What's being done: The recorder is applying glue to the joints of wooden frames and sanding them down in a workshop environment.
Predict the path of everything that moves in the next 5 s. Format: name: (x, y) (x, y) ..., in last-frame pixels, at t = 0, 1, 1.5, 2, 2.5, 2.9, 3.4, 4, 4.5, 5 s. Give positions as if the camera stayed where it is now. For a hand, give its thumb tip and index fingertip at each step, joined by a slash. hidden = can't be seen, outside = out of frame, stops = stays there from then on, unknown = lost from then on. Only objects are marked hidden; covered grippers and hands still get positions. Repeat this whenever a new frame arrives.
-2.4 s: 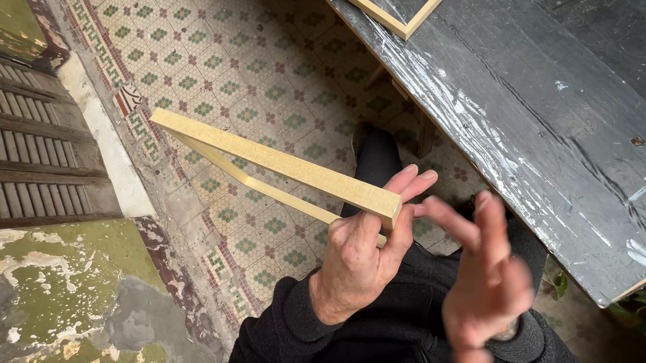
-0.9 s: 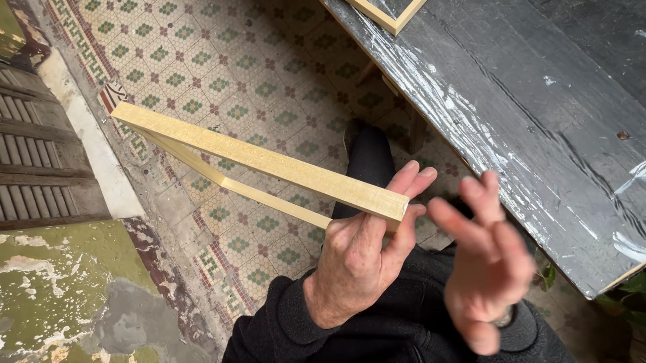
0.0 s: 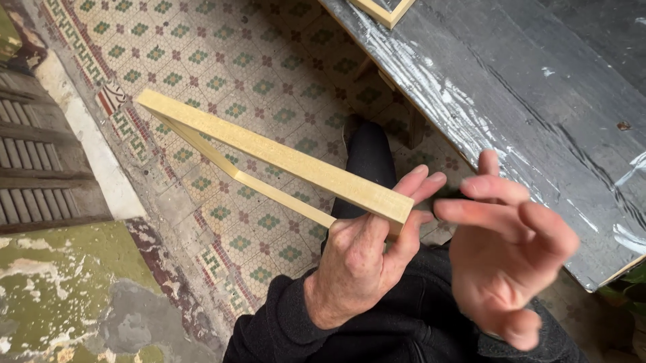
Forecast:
light wooden rectangular frame: (275, 169) (275, 167) (223, 192) (286, 177) (294, 178) (284, 182) (253, 183) (243, 194) (267, 184) (282, 183)
left hand: (419, 212)/(416, 162) (423, 205)/(417, 161) (402, 187)/(395, 150) (423, 209)/(416, 163) (421, 212)/(418, 168) (414, 214)/(408, 165) (414, 210)/(409, 162) (419, 212)/(418, 165) (424, 212)/(423, 167) (425, 220)/(419, 169)
right hand: (533, 328)/(530, 201) (495, 321)/(544, 218) (454, 340)/(496, 255) (470, 357)/(499, 216) outside/(533, 258) outside/(534, 278) (582, 334)/(559, 197) (424, 359)/(485, 293) outside/(547, 245) outside/(587, 305)

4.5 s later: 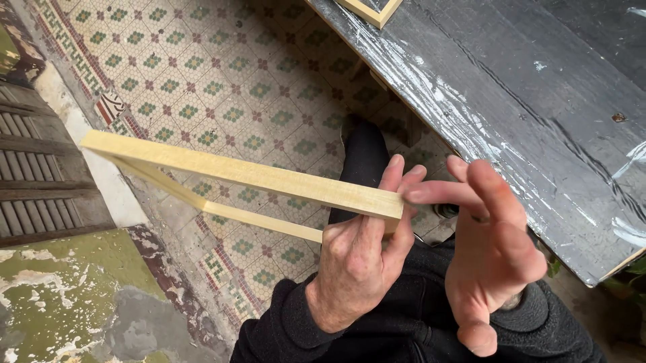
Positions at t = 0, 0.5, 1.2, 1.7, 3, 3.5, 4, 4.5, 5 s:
light wooden rectangular frame: (244, 187) (260, 184) (272, 185) (277, 182) (298, 182) (301, 174) (280, 170) (295, 171) (286, 171)
left hand: (404, 202)/(395, 156) (406, 209)/(392, 159) (410, 212)/(396, 160) (407, 217)/(398, 164) (405, 224)/(400, 172) (411, 228)/(408, 179) (414, 220)/(417, 177) (412, 224)/(406, 169) (406, 217)/(391, 160)
right hand: (487, 354)/(517, 223) outside/(559, 280) outside/(508, 268) (486, 342)/(534, 241) outside/(516, 265) (533, 324)/(546, 200) (461, 354)/(496, 275) (467, 349)/(506, 254) (527, 322)/(522, 200)

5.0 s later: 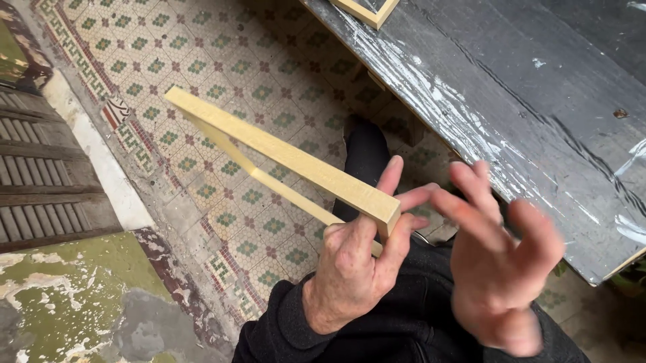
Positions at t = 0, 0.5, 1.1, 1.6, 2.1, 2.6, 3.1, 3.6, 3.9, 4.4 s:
light wooden rectangular frame: (285, 169) (290, 170) (313, 159) (302, 161) (322, 154) (494, 120) (554, 81) (568, 97) stops
left hand: (405, 216)/(390, 158) (406, 217)/(392, 161) (419, 241)/(424, 209) (419, 239)/(416, 229) (430, 252)/(439, 224) (505, 241)/(519, 230) (528, 193)/(575, 172) (262, 265)/(324, 162) (269, 222)/(318, 133) (240, 263)/(281, 178)
right hand: (526, 321)/(521, 199) (472, 322)/(484, 214) (402, 247)/(431, 81) (488, 312)/(466, 200) outside/(602, 273) outside outside (330, 317)/(379, 217) (335, 355)/(360, 227) (300, 355)/(317, 232)

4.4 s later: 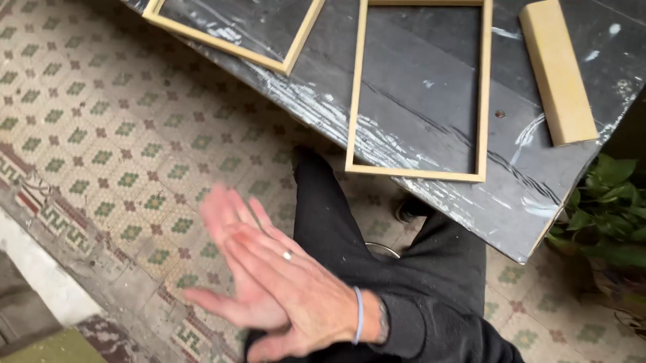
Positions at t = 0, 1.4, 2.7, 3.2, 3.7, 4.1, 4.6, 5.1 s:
light wooden rectangular frame: (421, 89) (421, 89) (421, 89) (421, 89) (404, 111) (400, 122) stops
white glue bottle with brown nozzle: hidden hidden hidden (608, 154) (569, 158) (553, 158) (551, 158) (544, 160)
left hand: (183, 296)/(204, 202) (151, 235)/(187, 149) unknown
right hand: outside/(244, 240) (246, 291)/(247, 194) (622, 189)/(528, 127) outside/(641, 131) (612, 171)/(589, 139) (598, 184)/(569, 143) (590, 183)/(560, 136) (568, 183)/(562, 142)

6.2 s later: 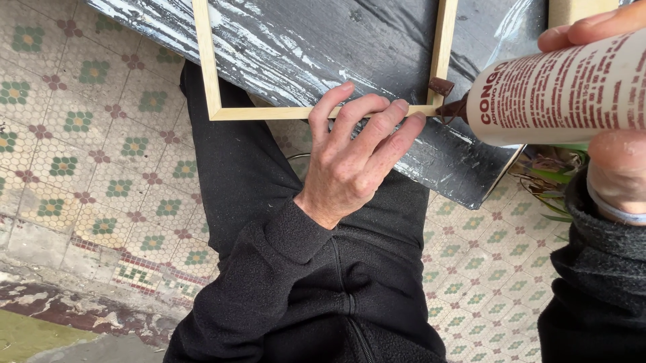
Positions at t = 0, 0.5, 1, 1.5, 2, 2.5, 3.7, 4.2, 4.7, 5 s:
light wooden rectangular frame: (325, 20) outside outside outside outside outside outside outside outside (281, 8)
white glue bottle with brown nozzle: (563, 93) (550, 13) outside outside outside outside outside outside (597, 68) (566, 72)
left hand: (406, 132)/(419, 121) (402, 127)/(420, 113) (412, 130)/(426, 116) (400, 132)/(417, 119) (396, 136)/(418, 117) outside (291, 95)/(326, 70) (318, 99)/(355, 48) (356, 110)/(371, 89) (382, 117)/(371, 96)

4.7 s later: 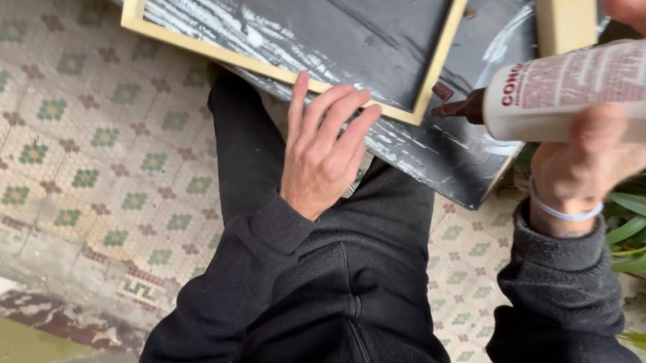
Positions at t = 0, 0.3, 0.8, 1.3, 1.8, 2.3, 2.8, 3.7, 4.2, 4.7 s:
light wooden rectangular frame: (298, 25) (292, 42) (308, 51) (315, 58) (326, 60) (324, 59) (326, 58) (306, 7) outside outside
white glue bottle with brown nozzle: (570, 94) (545, 97) (535, 106) (538, 107) (543, 103) (542, 101) (542, 102) hidden hidden hidden
left hand: (361, 129)/(375, 110) (385, 135)/(374, 116) (433, 131)/(374, 112) (431, 128)/(375, 111) (422, 133)/(381, 108) (422, 132)/(380, 105) (423, 134)/(382, 107) (409, 144)/(388, 112) (419, 140)/(398, 106) (406, 131)/(386, 108)
right hand: (603, 119)/(613, 39) (569, 124)/(567, 61) (558, 137)/(541, 73) (561, 134)/(552, 84) (568, 125)/(552, 89) (581, 120)/(560, 125) (565, 122)/(550, 79) unknown

